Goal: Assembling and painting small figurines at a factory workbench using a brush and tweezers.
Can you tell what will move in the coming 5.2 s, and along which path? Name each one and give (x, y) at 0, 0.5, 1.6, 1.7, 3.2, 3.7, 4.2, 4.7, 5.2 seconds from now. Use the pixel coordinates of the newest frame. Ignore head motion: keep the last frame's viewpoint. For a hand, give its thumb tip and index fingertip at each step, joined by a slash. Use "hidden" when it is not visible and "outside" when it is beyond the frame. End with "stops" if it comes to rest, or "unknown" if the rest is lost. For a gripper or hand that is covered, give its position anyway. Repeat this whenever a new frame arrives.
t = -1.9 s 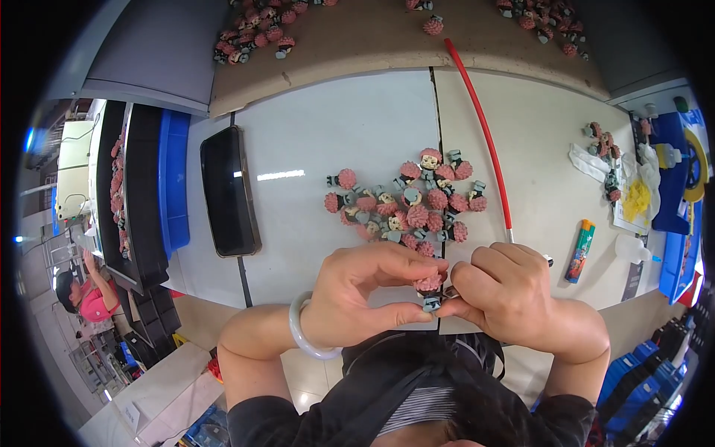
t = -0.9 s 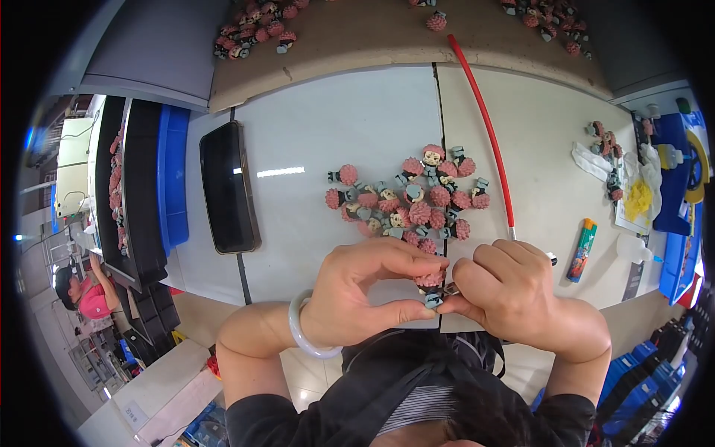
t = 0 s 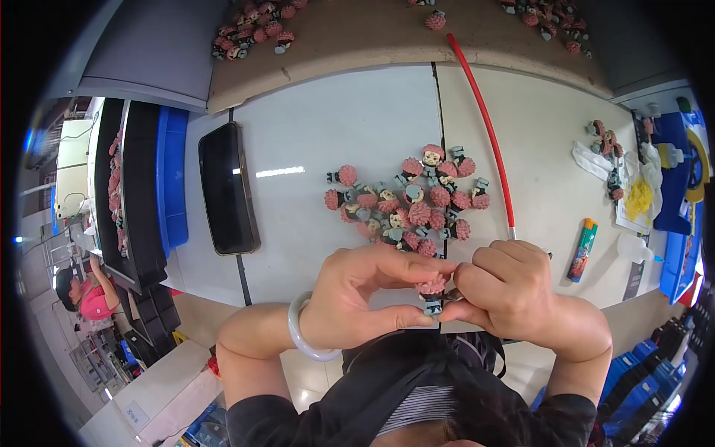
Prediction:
pink-haired figurine: (431, 294) (430, 292) (433, 298) (433, 298) (433, 300) (436, 302) (421, 290) (428, 288) (434, 276)
black and metal craft knife: (454, 295) (465, 287) (457, 294) (457, 293) (455, 300) (459, 300) (473, 289) (487, 264) (519, 284)
long red paintbrush: (493, 142) (493, 142) (493, 142) (493, 142) (493, 142) (493, 142) (493, 142) (493, 142) (605, 237)
left hand: (421, 322)/(429, 277) (420, 332)/(418, 276) (420, 329)/(425, 286) (420, 329)/(425, 286) (421, 329)/(424, 289) (422, 333)/(423, 292) (420, 314)/(436, 269) (422, 322)/(430, 264) (425, 306)/(431, 255)
right hand: (435, 319)/(474, 281) (439, 319)/(478, 278) (444, 311)/(478, 284) (443, 310)/(478, 284) (447, 310)/(478, 281) (445, 312)/(479, 285) (446, 313)/(486, 281) (464, 270)/(494, 246) (566, 222)/(579, 223)

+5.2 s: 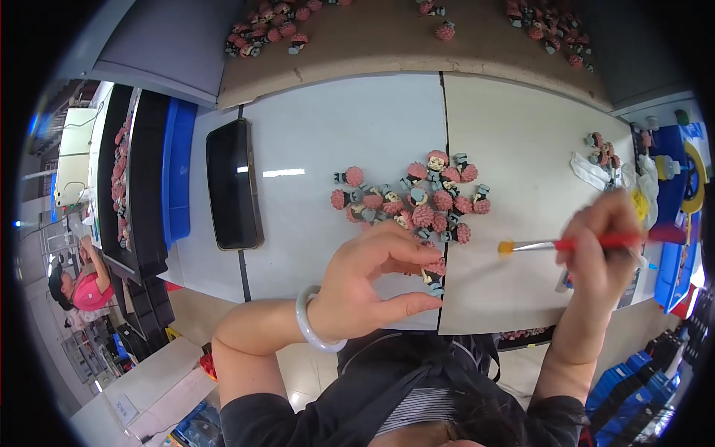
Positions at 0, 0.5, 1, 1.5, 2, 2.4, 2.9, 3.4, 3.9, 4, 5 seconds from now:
pink-haired figurine: (433, 277) (426, 273) (392, 241) (100, 209) hidden hidden hidden hidden hidden hidden hidden
pink-haired figurine: (437, 164) (437, 164) (437, 164) (437, 164) (452, 152) (435, 204) (440, 263) (441, 265) (450, 275) (451, 277) (455, 280)
black and metal craft knife: (515, 285) (549, 307) (551, 202) (522, 199) (517, 193) (527, 196) (527, 194) (527, 197) (480, 279) (474, 275) (471, 280)
long red paintbrush: (598, 240) (574, 299) (564, 125) (516, 162) (513, 176) stops
left hand: (424, 306)/(432, 257) (426, 304)/(413, 261) (387, 275)/(370, 225) (111, 197)/(91, 186) (452, 162)/(436, 138) (409, 185)/(420, 179) (424, 278)/(448, 233) (422, 290)/(429, 247) (434, 303)/(443, 259) (437, 305)/(447, 262) (440, 316)/(447, 266)
right hand: (561, 227)/(574, 228) (514, 274)/(512, 276) (534, 195)/(545, 200) (519, 208)/(534, 199) (514, 203)/(535, 185) (515, 193)/(533, 178) (523, 201)/(534, 181) (518, 210)/(532, 184) (455, 300)/(480, 273) (451, 297)/(482, 274) (448, 303)/(484, 279)

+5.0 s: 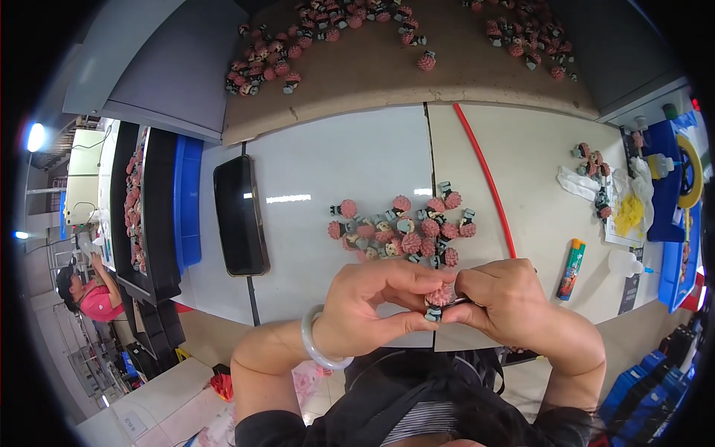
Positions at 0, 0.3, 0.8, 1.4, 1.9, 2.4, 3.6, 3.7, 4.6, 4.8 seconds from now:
right hand: (437, 321)/(472, 298) (449, 313)/(461, 275) (449, 312)/(455, 274) (448, 312)/(446, 278) (447, 312)/(452, 281) (448, 309)/(449, 280) (449, 309)/(446, 281) (449, 309)/(447, 280) (451, 308)/(454, 279) (458, 304)/(470, 285)

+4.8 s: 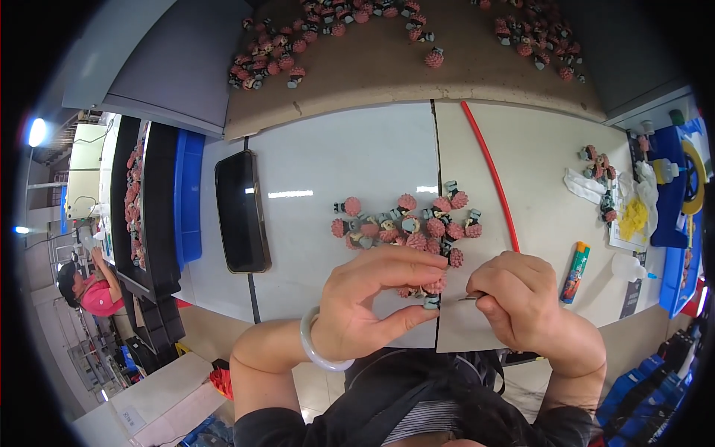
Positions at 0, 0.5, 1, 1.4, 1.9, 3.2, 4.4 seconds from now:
pink-haired figurine: (432, 292) (440, 303) (441, 304) (442, 310) (441, 305) stops
black and metal craft knife: (475, 295) (463, 301) (460, 301) (461, 310) (461, 305) stops
left hand: (429, 314)/(431, 275) (434, 325)/(439, 286) (436, 331)/(442, 290) (435, 339)/(445, 298) (433, 333)/(442, 291) (434, 330)/(443, 287) (437, 325)/(446, 283)
right hand: (463, 306)/(475, 287) (442, 325)/(470, 296) (444, 321)/(469, 302) (444, 331)/(468, 312) (443, 325)/(471, 298) (446, 318)/(471, 298) (445, 316)/(475, 297)

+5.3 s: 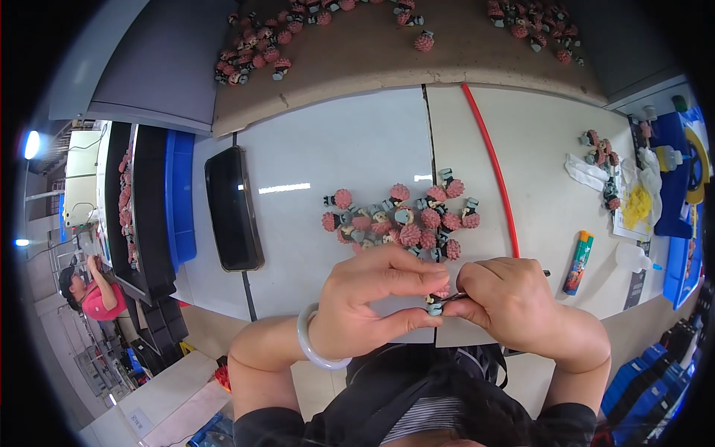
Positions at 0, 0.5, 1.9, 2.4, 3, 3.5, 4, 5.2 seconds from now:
pink-haired figurine: (437, 298) (436, 298) (431, 275) (429, 273) (436, 278) (432, 272) (440, 292) (443, 295)
black and metal craft knife: (457, 296) (457, 296) (517, 206) (590, 296) (586, 308) (522, 300) (471, 292) (466, 295)
long red paintbrush: (503, 189) (503, 189) (503, 189) (599, 306) (585, 310) (612, 210) (462, 184) (462, 184)
left hand: (430, 322)/(442, 280) (428, 323)/(440, 281) (430, 311)/(419, 262) (432, 290)/(433, 256) (435, 300)/(431, 271) (431, 299)/(428, 262) (433, 319)/(442, 274) (436, 318)/(447, 275)
right hand: (442, 312)/(474, 292) (442, 311)/(476, 290) (501, 229)/(527, 214) (584, 296)/(599, 280) (574, 276)/(591, 268) (600, 208)/(599, 202) (449, 311)/(475, 288) (447, 315)/(475, 291)

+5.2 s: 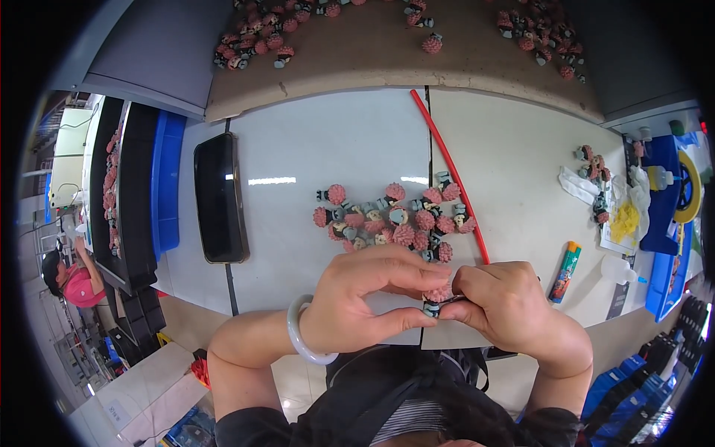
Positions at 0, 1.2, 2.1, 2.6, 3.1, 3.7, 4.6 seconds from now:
left hand: (427, 320)/(441, 277) (422, 320)/(430, 284) (421, 319)/(428, 285) (422, 321)/(430, 287) (420, 322)/(428, 289) (420, 316)/(431, 282) (425, 323)/(432, 276)
right hand: (437, 317)/(465, 295) (447, 309)/(461, 282) (449, 308)/(452, 280) (449, 307)/(450, 282) (450, 308)/(451, 282) (451, 309)/(455, 280) (437, 323)/(466, 302)

